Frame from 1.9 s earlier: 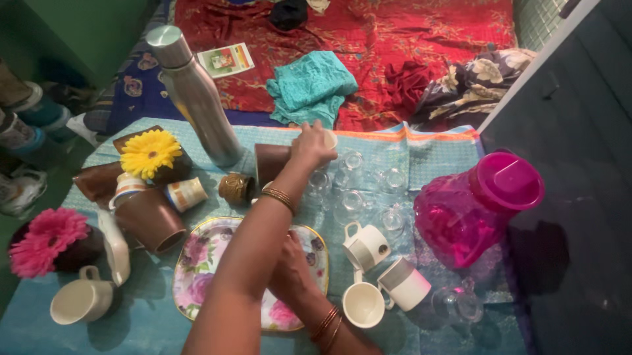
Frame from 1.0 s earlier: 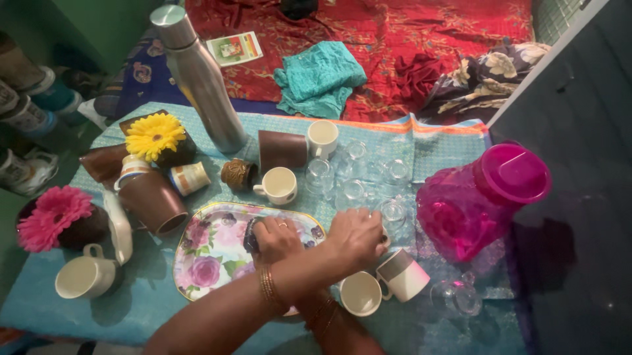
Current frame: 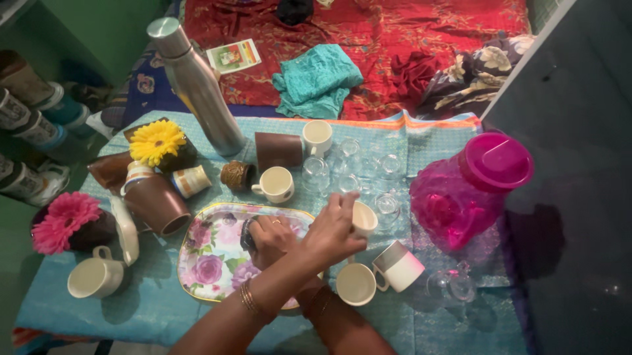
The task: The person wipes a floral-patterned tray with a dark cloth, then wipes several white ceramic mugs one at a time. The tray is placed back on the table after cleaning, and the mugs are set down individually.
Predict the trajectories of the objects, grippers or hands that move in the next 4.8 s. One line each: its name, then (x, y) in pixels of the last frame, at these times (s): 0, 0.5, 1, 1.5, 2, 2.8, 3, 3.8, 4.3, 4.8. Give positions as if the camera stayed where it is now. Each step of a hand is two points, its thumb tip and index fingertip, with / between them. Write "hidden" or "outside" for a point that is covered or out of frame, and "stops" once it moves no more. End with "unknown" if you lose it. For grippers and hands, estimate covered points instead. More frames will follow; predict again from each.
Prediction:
dark patterned cloth: (247, 236) (247, 233) (241, 238) (251, 231) (263, 224) (246, 225) (255, 218) (243, 227) (239, 229) (259, 222)
white mug with grey band: (355, 283) (355, 283) (359, 282) (245, 208) (256, 206) (245, 203) (242, 204) (242, 203) (239, 200) (245, 209)
white mug with round logo: (361, 220) (353, 226) (349, 232) stops
left hand: (361, 241)/(354, 194) (355, 245)/(349, 202) (356, 308)/(349, 289) (232, 228)/(249, 173) (250, 221)/(261, 190) (239, 217)/(254, 186) (237, 218)/(253, 186) (231, 206)/(250, 183) (230, 205)/(254, 187) (247, 216)/(264, 200)
right hand: (257, 242)/(256, 236) (254, 240)/(255, 233) (247, 244)/(247, 237) (263, 230)/(262, 220) (270, 223)/(266, 209) (250, 224)/(248, 208) (248, 218)/(256, 202) (253, 221)/(245, 203) (247, 230)/(237, 211) (265, 221)/(259, 201)

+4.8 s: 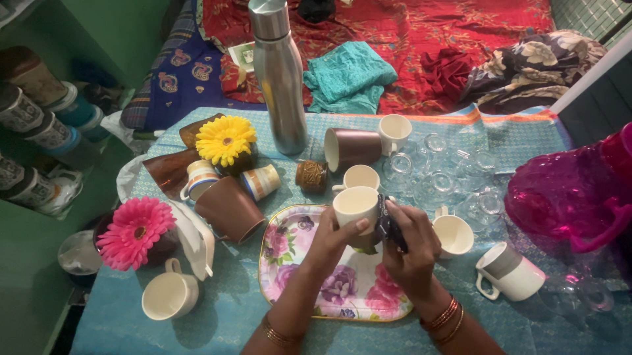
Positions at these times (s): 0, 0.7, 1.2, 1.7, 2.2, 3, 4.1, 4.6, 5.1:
dark patterned cloth: (389, 228) (385, 230) (392, 215) (386, 215) (359, 241) (363, 238) (374, 226) (418, 221) (360, 209)
white mug with grey band: (357, 213) (351, 210) (362, 217) (357, 214) (350, 200) (359, 205) (360, 202) (365, 209) (353, 197)
left hand: (364, 221)/(369, 202) (322, 196)/(354, 182) (345, 206)/(362, 186) (333, 207)/(362, 198) (319, 200)/(333, 175) (354, 210)/(351, 177) (352, 205)/(349, 188) (354, 206)/(351, 188) (345, 199)/(343, 184)
right hand: (391, 226)/(390, 203) (383, 225)/(382, 208) (392, 222)/(391, 194) (391, 223)/(388, 195) (370, 238)/(362, 218) (369, 239)/(369, 215) (367, 229)/(384, 202) (405, 219)/(417, 210) (355, 234)/(356, 224)

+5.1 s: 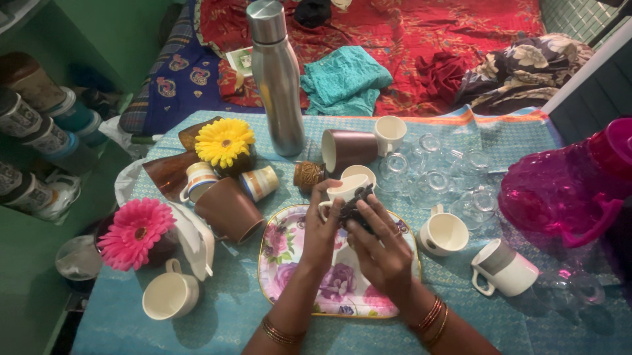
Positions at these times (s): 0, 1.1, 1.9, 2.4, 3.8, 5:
dark patterned cloth: (355, 208) (374, 194) (358, 204) (383, 221) (366, 215) (385, 208)
white mug with grey band: (349, 196) (358, 205) (352, 195) (358, 206) (351, 200) (360, 218)
left hand: (340, 198)/(339, 184) (340, 200)/(349, 190) (332, 195)/(342, 188) (330, 194)/(345, 185) (349, 206)/(344, 181) (335, 204)/(361, 185)
right hand: (351, 232)/(351, 222) (381, 215)/(379, 192) (355, 230)/(348, 217) (387, 205)/(374, 191) (352, 237)/(361, 229) (386, 218)/(384, 194)

